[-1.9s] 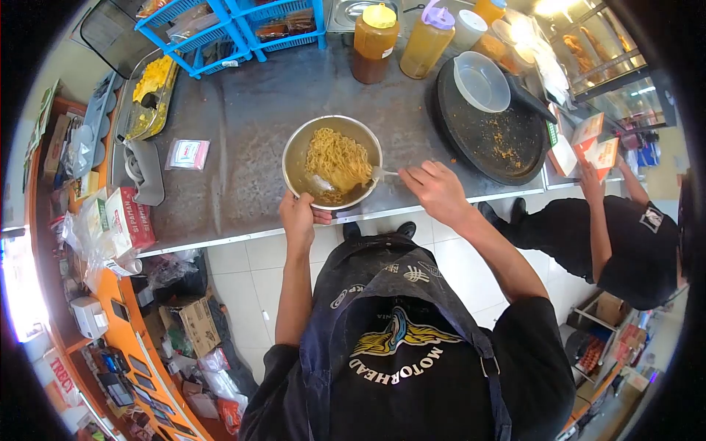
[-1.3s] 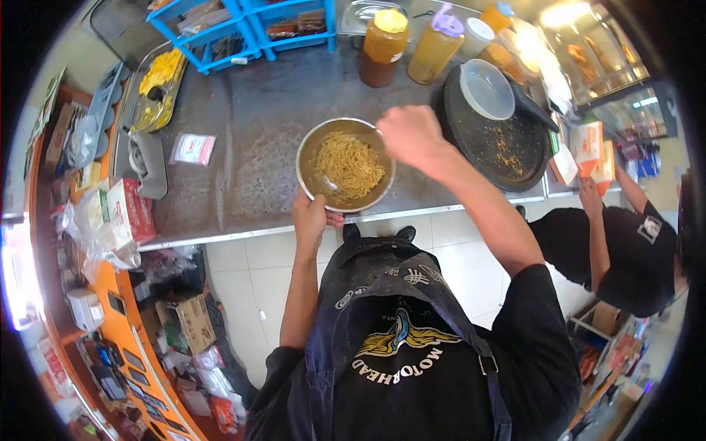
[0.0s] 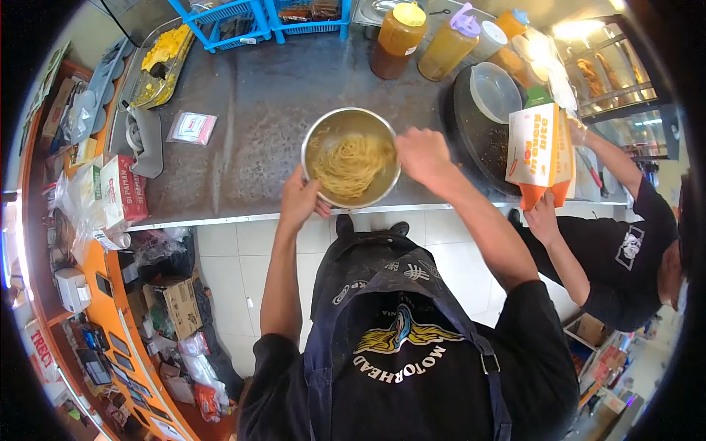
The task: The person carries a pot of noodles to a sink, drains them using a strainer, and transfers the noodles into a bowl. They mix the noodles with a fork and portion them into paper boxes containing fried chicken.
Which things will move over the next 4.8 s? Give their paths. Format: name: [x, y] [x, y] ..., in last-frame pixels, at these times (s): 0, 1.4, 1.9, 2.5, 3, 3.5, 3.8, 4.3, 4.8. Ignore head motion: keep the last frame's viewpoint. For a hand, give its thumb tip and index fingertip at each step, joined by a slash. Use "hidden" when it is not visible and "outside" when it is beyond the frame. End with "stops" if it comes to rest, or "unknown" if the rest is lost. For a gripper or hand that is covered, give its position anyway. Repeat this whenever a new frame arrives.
steel mixing bowl: [351, 158] [348, 155] [337, 137] [346, 143] [338, 145] [346, 150] [344, 154] stops
metal fork: hidden [383, 153] [446, 153] [368, 148] [375, 132] [354, 165] [393, 139] [363, 156] [389, 129]
cooked yellow noodles: [351, 164] [350, 147] [348, 135] [342, 143] [333, 147] [332, 151] [341, 153] [326, 159] [350, 135]
left hand: [317, 181]/[321, 165] [324, 190]/[315, 163] [318, 174]/[317, 161] [333, 178]/[320, 162] [322, 180]/[318, 169] [324, 183]/[316, 164] [321, 188]/[317, 172] stops
right hand: [399, 167]/[402, 166] [397, 169]/[398, 171] [463, 175]/[459, 158] [375, 146]/[382, 146] [387, 132]/[392, 136] [373, 164]/[379, 163] [422, 139]/[428, 138] [372, 156]/[379, 158] [403, 131]/[412, 137]

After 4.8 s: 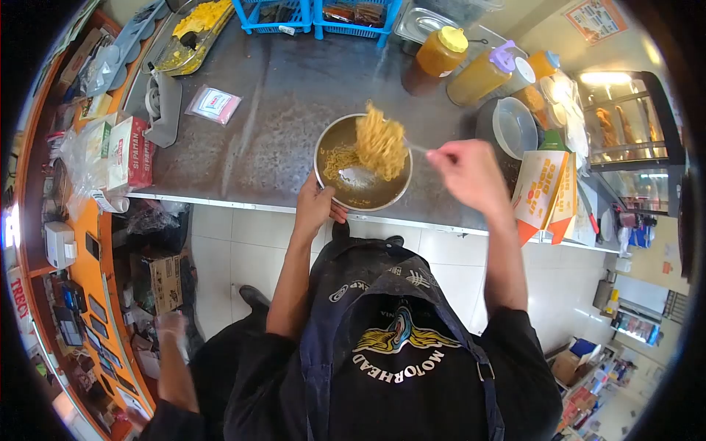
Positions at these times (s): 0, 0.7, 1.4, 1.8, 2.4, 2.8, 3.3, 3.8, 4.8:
steel mixing bowl: [363, 162] [361, 160] [356, 155] [355, 142] [368, 157] [362, 158] [368, 160] [361, 159] [346, 140]
metal fork: [417, 148] [407, 161] [400, 171] [434, 177] [396, 165] [394, 152] hidden hidden [450, 141]
cooked yellow noodles: [378, 146] [356, 160] [362, 149] [365, 146] [363, 158] [354, 153] [363, 164] [357, 161] [355, 146]
left hand: [334, 187]/[334, 172] [327, 165]/[334, 143] [333, 184]/[333, 168] [331, 173]/[333, 163] [345, 192]/[322, 161] [338, 187]/[334, 168] [337, 183]/[339, 168] [325, 172]/[332, 151] [327, 173]/[325, 159]
right hand: [430, 152]/[436, 159] [405, 155]/[406, 157] [414, 185]/[410, 181] [460, 204]/[456, 190] [416, 169]/[418, 171] [410, 155]/[410, 165] [390, 160]/[400, 163] [395, 167]/[400, 161] [469, 174]/[471, 169]

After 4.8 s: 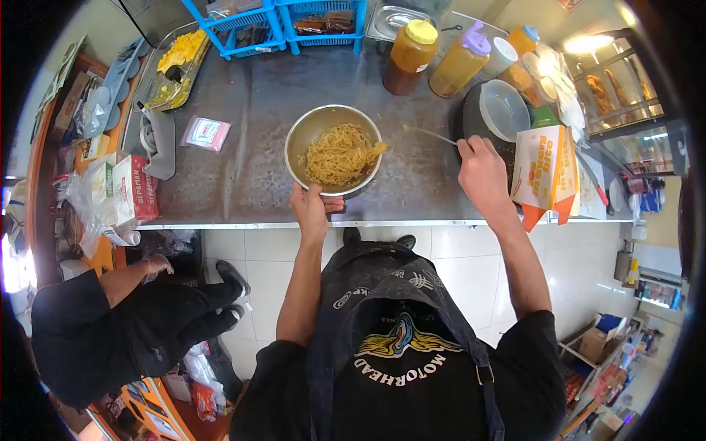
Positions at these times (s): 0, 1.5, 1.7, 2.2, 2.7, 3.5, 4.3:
steel mixing bowl: [333, 150] [354, 164] [366, 184] [363, 175] [359, 164] [362, 171] [365, 174]
metal fork: [432, 135] [357, 156] [337, 156] [375, 175] [389, 164] [422, 139] [371, 180]
cooked yellow noodles: [340, 155] [346, 170] [361, 185] [351, 161] [360, 174] [370, 154] [357, 173]
left hand: [319, 184]/[316, 172] [330, 193]/[330, 176] [325, 193]/[332, 174] [335, 206]/[320, 172] [331, 191]/[332, 173] [333, 198]/[334, 182] [336, 202]/[336, 186]
right hand: [457, 166]/[458, 160] [386, 154]/[391, 154] [357, 147]/[364, 144] [383, 173]/[388, 176] [413, 191]/[415, 189] [438, 147]/[444, 163] [390, 182]/[394, 184]

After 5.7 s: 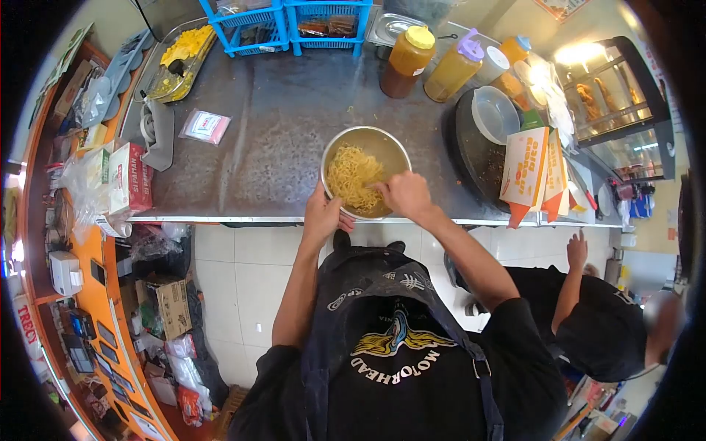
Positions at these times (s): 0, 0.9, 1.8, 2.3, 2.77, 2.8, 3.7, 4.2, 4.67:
steel mixing bowl: [366, 172] [364, 174] [476, 221] [524, 232] [529, 236] [529, 236] [456, 177] [446, 175] [458, 160]
metal fork: [372, 185] [392, 176] [414, 222] hidden hidden hidden [443, 226] [453, 219] [462, 223]
cooked yellow noodles: [355, 176] [358, 177] [400, 209] [463, 217] [530, 246] [530, 246] [426, 193] [425, 191] [426, 179]
left hand: [339, 198]/[337, 178] [336, 197]/[334, 184] [368, 235]/[373, 222] [404, 224]/[402, 222] [325, 199]/[310, 188] [332, 202]/[313, 190] [397, 204]/[384, 184] [402, 205]/[401, 197] [394, 195]/[394, 189]
right hand: [387, 184]/[397, 188] [405, 177]/[413, 179] [425, 225]/[429, 234] [470, 237]/[469, 236] [544, 237]/[545, 231] [539, 246]/[541, 238] [455, 228]/[466, 215] [468, 240]/[468, 230] [476, 262]/[477, 239]

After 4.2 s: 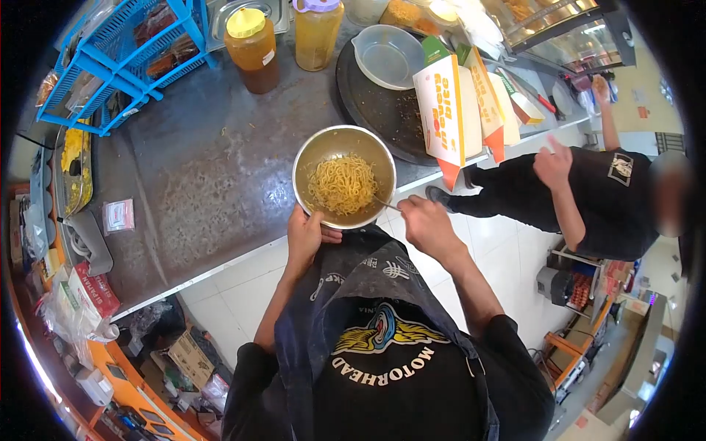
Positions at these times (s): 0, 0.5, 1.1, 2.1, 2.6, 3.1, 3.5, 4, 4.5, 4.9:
steel mixing bowl: [344, 176] [344, 162] [325, 162] [298, 185] [310, 187] [278, 195] [281, 190] [261, 189] [427, 5] outside
metal fork: [385, 203] [396, 205] [372, 131] [352, 110] [359, 146] [320, 172] [363, 131] [524, 17] [572, 58] [589, 76]
cooked yellow noodles: [341, 184] [334, 175] [325, 167] [289, 157] [313, 180] [287, 184] [287, 169] [311, 102] outside [573, 24]
left hand: [321, 212]/[318, 200] [307, 205]/[307, 196] [305, 198]/[297, 185] [302, 195]/[292, 188] [293, 197]/[290, 187] [274, 204]/[275, 192] [281, 205]/[278, 191] [246, 194]/[256, 186] [303, 17]/[315, 2] outside
right hand: [410, 220]/[406, 209] [428, 241]/[419, 217] [394, 149]/[395, 150] [385, 126]/[377, 121] [390, 152]/[392, 146] [335, 175]/[335, 174] [387, 152]/[381, 155] [596, 73]/[550, 72] unknown

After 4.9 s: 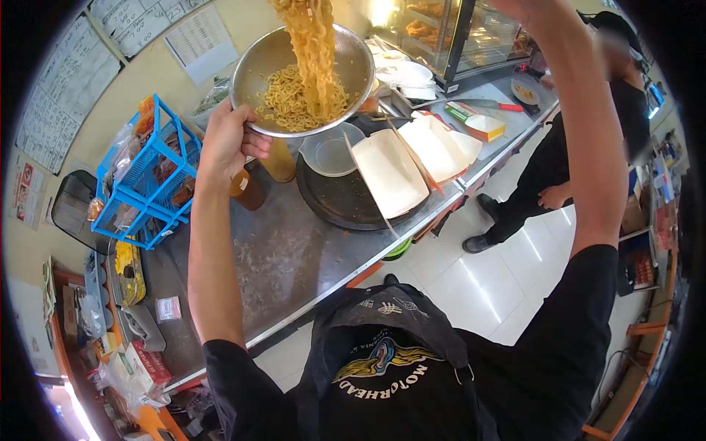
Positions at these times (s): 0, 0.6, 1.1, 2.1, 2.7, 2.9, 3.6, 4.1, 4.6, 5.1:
steel mixing bowl: [302, 79] [321, 89] [270, 144] [213, 336] [195, 332] [165, 307] [211, 195] [211, 212] [190, 227] [172, 241]
metal fork: [333, 99] [399, 79] [296, 142] [226, 317] [206, 343] [167, 300] [231, 227] [173, 179] hidden hidden
cooked yellow noodles: [309, 72] [356, 98] [287, 156] [220, 337] [192, 339] [161, 318] [201, 202] [162, 209] [125, 235] [179, 249]
orange and white paper box: [388, 173] [388, 173] [388, 173] [241, 240] [244, 258] stops
left hand: [252, 111]/[261, 104] [277, 115]/[283, 110] [234, 181]/[241, 171] [220, 366]/[216, 360] [196, 367]/[191, 355] [161, 345]/[156, 328] [175, 208]/[181, 177] [180, 222]/[191, 204] [165, 249]/[174, 231] [151, 266]/[157, 249]
right hand: outside [430, 94]/[422, 98] [323, 130]/[324, 123] [222, 260]/[221, 245] [214, 330]/[216, 327] [176, 291]/[176, 285] [246, 225]/[254, 226] [179, 178]/[185, 172] [35, 119]/[51, 112] unknown

